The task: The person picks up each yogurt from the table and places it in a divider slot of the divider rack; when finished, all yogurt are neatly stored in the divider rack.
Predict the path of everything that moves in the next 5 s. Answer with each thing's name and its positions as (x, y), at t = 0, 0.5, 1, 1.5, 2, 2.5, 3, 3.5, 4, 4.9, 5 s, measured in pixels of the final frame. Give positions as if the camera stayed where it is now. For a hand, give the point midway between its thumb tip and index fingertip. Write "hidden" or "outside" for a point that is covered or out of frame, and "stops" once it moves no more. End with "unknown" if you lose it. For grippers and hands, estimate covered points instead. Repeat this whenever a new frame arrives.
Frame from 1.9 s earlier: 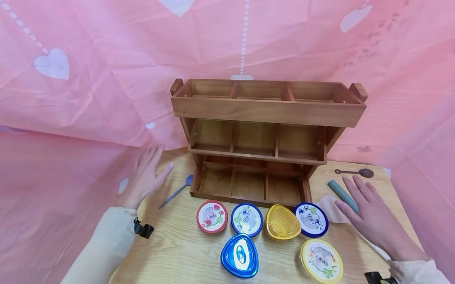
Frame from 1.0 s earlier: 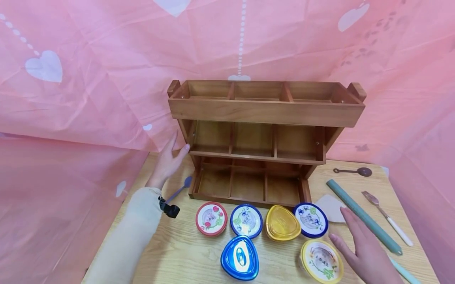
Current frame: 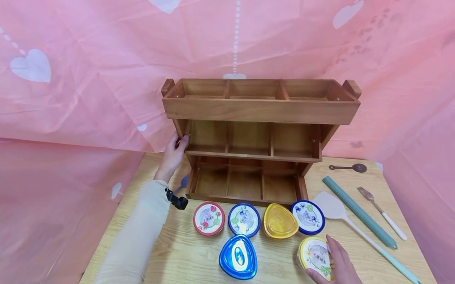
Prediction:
yogurt cup with round yellow-rimmed lid: (318, 259) (318, 259) (319, 261) (338, 247) (314, 200) (297, 184) (284, 181) (282, 181) stops
right hand: (325, 253) (323, 255) (324, 257) (344, 241) (323, 194) (302, 181) (290, 179) (287, 178) (288, 174) (322, 192) (325, 196)

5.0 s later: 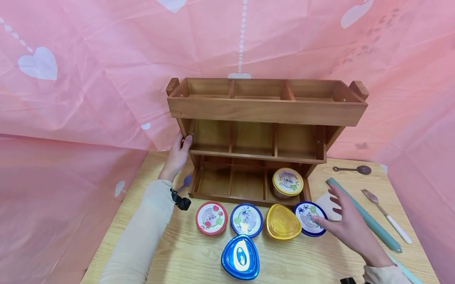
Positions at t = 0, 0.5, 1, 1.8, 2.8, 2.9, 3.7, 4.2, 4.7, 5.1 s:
yogurt cup with round blue-rimmed lid: (311, 219) (311, 219) (311, 219) (311, 219) (331, 217) (328, 214) (287, 189) (270, 183) (257, 176) (252, 175)
right hand: (329, 198) (329, 217) (324, 221) (321, 219) (342, 218) (339, 214) (299, 190) (282, 184) (267, 176) (261, 174)

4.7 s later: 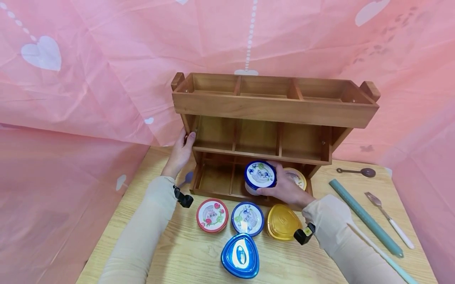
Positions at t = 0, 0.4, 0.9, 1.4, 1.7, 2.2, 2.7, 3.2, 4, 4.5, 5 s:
yogurt cup with round blue-rimmed lid: (260, 176) (255, 174) stops
yogurt cup with triangular yellow lid: (284, 222) (284, 222) (284, 222) (284, 222) (284, 222) (284, 222) (284, 222) (284, 222) (284, 221) (285, 221) (299, 217)
right hand: (270, 176) (264, 173) (260, 174) (259, 172) (261, 165) (275, 173) (303, 182) (309, 207) (292, 218) (293, 220) (311, 216)

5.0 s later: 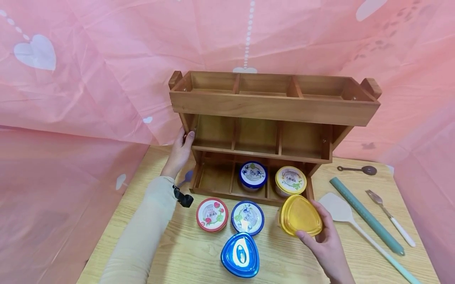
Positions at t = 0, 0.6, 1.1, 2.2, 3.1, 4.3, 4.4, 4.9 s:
yogurt cup with triangular yellow lid: (299, 216) (265, 186) (240, 177) (213, 172) stops
right hand: (311, 215) (277, 183) (250, 174) (221, 168) (228, 167) (264, 205) (264, 207) (261, 218)

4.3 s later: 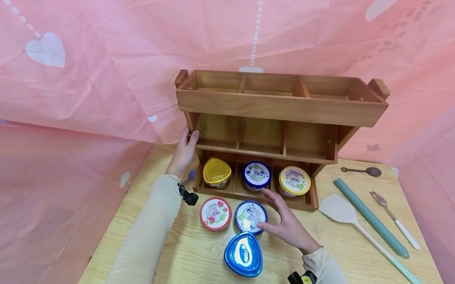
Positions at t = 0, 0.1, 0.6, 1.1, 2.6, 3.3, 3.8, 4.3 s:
yogurt cup with round blue-rimmed lid: (251, 218) (251, 218) (251, 218) (251, 218) (304, 186) (325, 148) (320, 139) (315, 136)
right hand: (268, 205) (268, 207) (265, 217) (263, 217) (320, 192) (337, 154) (332, 142) (327, 138)

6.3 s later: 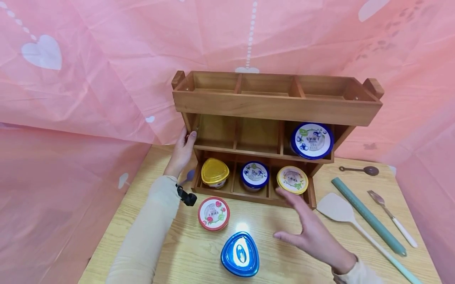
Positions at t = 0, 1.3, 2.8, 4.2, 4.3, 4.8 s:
yogurt cup with triangular blue lid: (240, 254) (240, 254) (270, 160) (261, 135) stops
right hand: (283, 211) (245, 251) (281, 160) (271, 133) (271, 133) (274, 139)

